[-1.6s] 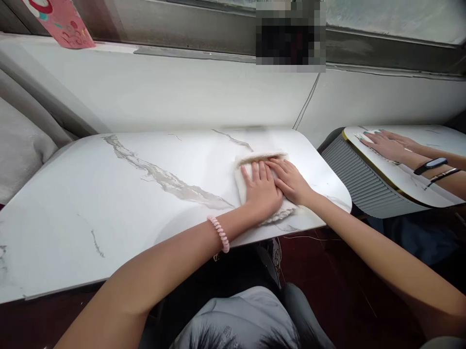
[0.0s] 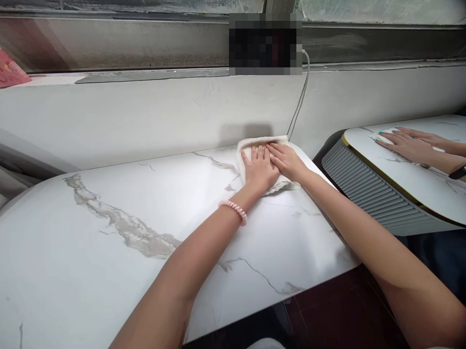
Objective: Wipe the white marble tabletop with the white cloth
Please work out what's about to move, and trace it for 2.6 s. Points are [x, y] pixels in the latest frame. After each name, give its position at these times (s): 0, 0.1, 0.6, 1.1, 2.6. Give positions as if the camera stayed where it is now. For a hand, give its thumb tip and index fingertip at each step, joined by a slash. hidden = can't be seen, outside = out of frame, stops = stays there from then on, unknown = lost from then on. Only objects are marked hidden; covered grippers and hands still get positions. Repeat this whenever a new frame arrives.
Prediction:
white cloth: [267, 165] [270, 171] [328, 229] [300, 182] [241, 264]
left hand: [273, 160]/[266, 148] [275, 166]/[268, 153] [338, 227]/[322, 196] [305, 177]/[298, 161] [248, 262]/[243, 225]
right hand: [269, 156]/[264, 147] [272, 162]/[265, 152] [334, 220]/[318, 196] [303, 171]/[292, 161] [244, 251]/[242, 220]

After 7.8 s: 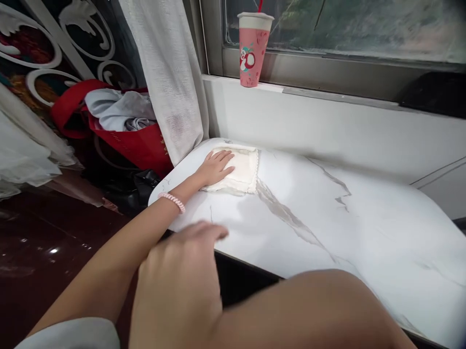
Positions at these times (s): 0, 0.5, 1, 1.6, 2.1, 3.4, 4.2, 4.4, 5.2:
white cloth: [230, 170] [232, 166] [230, 150] [198, 176] [214, 206] [250, 153] [252, 229] [265, 243] [296, 165]
left hand: [235, 165]/[236, 155] [234, 163]/[238, 151] [231, 148]/[236, 139] [198, 175]/[204, 161] [216, 205]/[217, 184] [251, 152]/[252, 142] [255, 230]/[255, 203] [270, 241]/[269, 213] [297, 162]/[299, 151]

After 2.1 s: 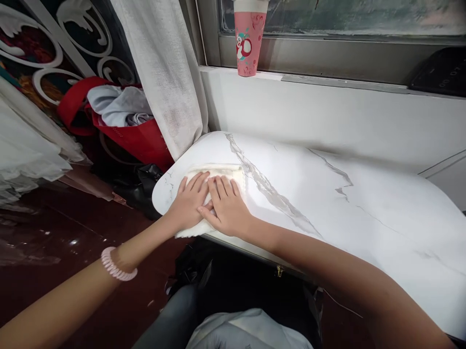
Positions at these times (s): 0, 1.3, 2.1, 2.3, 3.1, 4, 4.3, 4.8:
white cloth: [211, 199] [248, 147] [247, 220] [260, 233] [293, 158] [312, 226] [318, 235] [333, 184]
left hand: [213, 198]/[215, 178] [248, 146]/[250, 136] [251, 221]/[251, 196] [265, 232]/[264, 205] [295, 155]/[296, 143] [319, 225]/[318, 200] [330, 239]/[327, 210] [344, 184]/[336, 166]
right hand: [196, 209]/[209, 180] [238, 144]/[247, 134] [237, 236]/[247, 202] [250, 246]/[256, 211] [291, 151]/[294, 142] [316, 222]/[317, 199] [324, 235]/[322, 207] [339, 179]/[333, 165]

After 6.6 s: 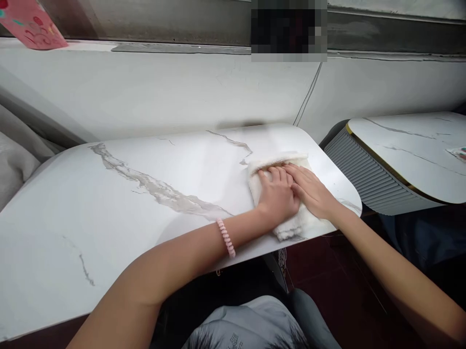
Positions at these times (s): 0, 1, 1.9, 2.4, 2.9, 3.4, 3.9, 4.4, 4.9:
white cloth: [285, 195] [265, 142] [318, 194] [294, 147] [295, 145] [323, 185] [311, 211] [270, 183] [252, 143]
left hand: [295, 189]/[284, 169] [272, 136]/[268, 130] [330, 187]/[317, 169] [302, 141]/[295, 134] [302, 139]/[294, 131] [332, 179]/[322, 162] [318, 208]/[308, 185] [276, 176]/[270, 160] [256, 138]/[253, 130]
right hand: [291, 184]/[279, 167] [270, 130]/[265, 127] [327, 183]/[314, 168] [300, 136]/[292, 132] [299, 134]/[292, 130] [331, 175]/[320, 161] [315, 206]/[306, 182] [274, 173]/[266, 161] [255, 136]/[251, 131]

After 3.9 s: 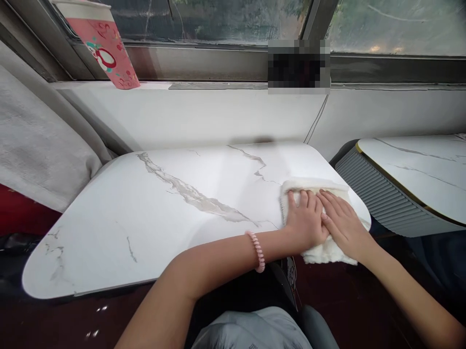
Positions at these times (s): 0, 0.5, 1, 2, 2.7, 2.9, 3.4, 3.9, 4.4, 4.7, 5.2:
white cloth: [319, 220] [281, 192] [266, 157] [262, 173] [265, 229] [260, 234] [242, 191] [233, 156] [235, 164] [234, 190] [221, 240]
left hand: [326, 217]/[317, 196] [287, 187]/[282, 172] [270, 153]/[267, 146] [265, 168]/[262, 158] [268, 228]/[265, 204] [263, 232]/[262, 207] [244, 187]/[245, 173] [234, 150]/[235, 144] [235, 159]/[233, 151] [233, 185]/[231, 172] [226, 238]/[222, 212]
right hand: [323, 216]/[314, 193] [285, 184]/[278, 173] [269, 151]/[265, 146] [265, 166]/[262, 158] [266, 224]/[264, 202] [260, 229]/[260, 205] [243, 183]/[243, 171] [235, 147]/[232, 144] [235, 156]/[233, 151] [232, 181]/[231, 171] [219, 237]/[218, 211]

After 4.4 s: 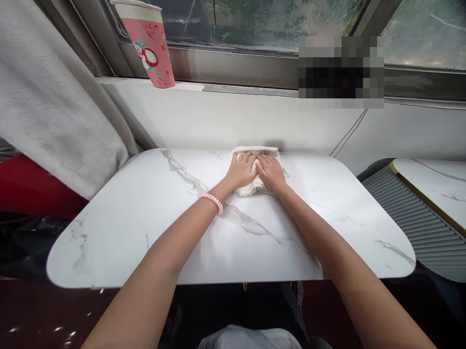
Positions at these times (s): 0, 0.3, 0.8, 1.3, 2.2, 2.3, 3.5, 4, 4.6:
white cloth: [257, 171] [255, 198] [241, 254] [227, 187] [220, 164] [218, 166] [190, 184] [197, 161] [155, 234]
left hand: [258, 166]/[256, 157] [255, 193]/[253, 179] [247, 252]/[243, 221] [230, 184]/[231, 170] [218, 160]/[221, 151] [217, 164]/[218, 154] [191, 185]/[196, 169] [194, 159]/[198, 148] [153, 232]/[160, 205]
right hand: [258, 163]/[256, 157] [255, 189]/[253, 178] [241, 251]/[240, 220] [228, 180]/[229, 169] [219, 156]/[219, 150] [217, 160]/[217, 153] [187, 179]/[193, 165] [194, 154]/[197, 147] [145, 229]/[155, 203]

